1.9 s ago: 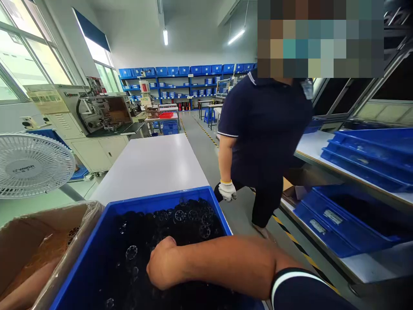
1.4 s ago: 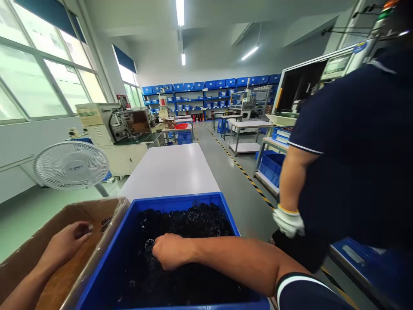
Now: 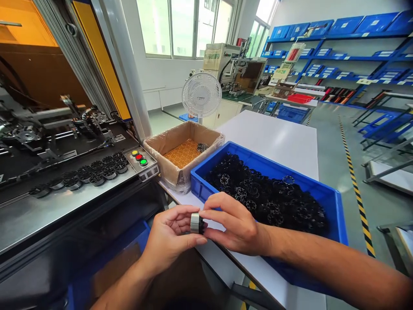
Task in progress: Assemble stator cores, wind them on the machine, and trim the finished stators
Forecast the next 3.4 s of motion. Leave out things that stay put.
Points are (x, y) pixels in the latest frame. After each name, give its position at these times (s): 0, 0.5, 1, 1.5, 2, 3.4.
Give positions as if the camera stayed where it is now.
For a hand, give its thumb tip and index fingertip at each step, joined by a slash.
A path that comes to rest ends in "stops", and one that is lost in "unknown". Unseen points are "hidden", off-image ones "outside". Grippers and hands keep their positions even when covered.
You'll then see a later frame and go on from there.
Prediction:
silver metal stator core: (195, 223) (184, 211) (171, 219) (180, 216) (196, 224) (195, 226)
black plastic end cap: (202, 225) (189, 214) (167, 222) hidden hidden hidden
black plastic end cap: hidden hidden hidden (207, 211) (204, 225) (202, 226)
left hand: (207, 242)/(199, 212) (185, 215)/(191, 200) (177, 225)/(179, 214) (190, 228)/(188, 202) (209, 240)/(202, 210) (207, 246)/(201, 213)
right hand: (206, 230)/(201, 217) (214, 182)/(213, 170) (217, 174)/(217, 167) (215, 204)/(209, 200) (212, 225)/(203, 218) (207, 238)/(201, 218)

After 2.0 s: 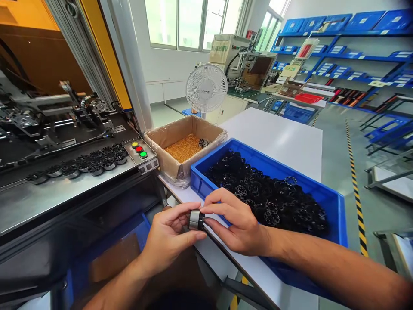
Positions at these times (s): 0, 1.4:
right hand: (210, 221)/(202, 214) (205, 234)/(200, 213)

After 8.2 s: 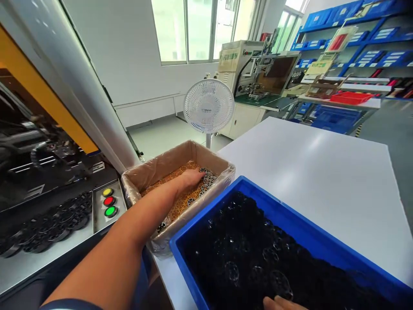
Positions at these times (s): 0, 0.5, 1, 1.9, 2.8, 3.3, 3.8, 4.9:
left hand: (201, 183)/(201, 177) (197, 179)/(199, 169) outside unknown

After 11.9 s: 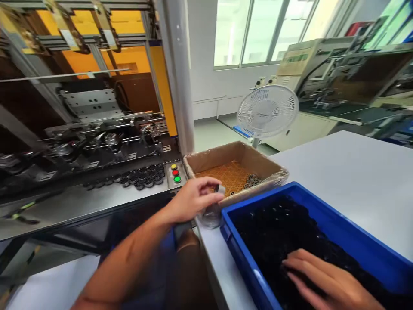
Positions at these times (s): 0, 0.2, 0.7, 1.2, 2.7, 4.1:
silver metal stator core: (219, 189) (198, 248) outside outside outside outside
black plastic end cap: hidden (288, 281) outside outside outside hidden
left hand: (227, 195)/(225, 186) (208, 269)/(209, 236) outside outside outside/(219, 291) outside
right hand: (296, 277)/(285, 264) (299, 289)/(290, 282) outside outside (308, 276)/(305, 275) outside

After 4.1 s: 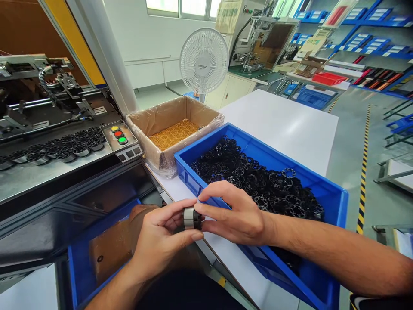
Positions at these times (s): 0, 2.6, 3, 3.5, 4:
silver metal stator core: hidden (156, 119) (142, 197) (173, 227) (180, 227)
left hand: (204, 236)/(199, 203) (158, 120)/(157, 125) (152, 201)/(153, 186) (182, 241)/(177, 216) (196, 248)/(187, 211)
right hand: (204, 227)/(199, 213) (230, 179)/(227, 186) (215, 174)/(209, 172) (197, 225)/(190, 225) (196, 224)/(188, 220)

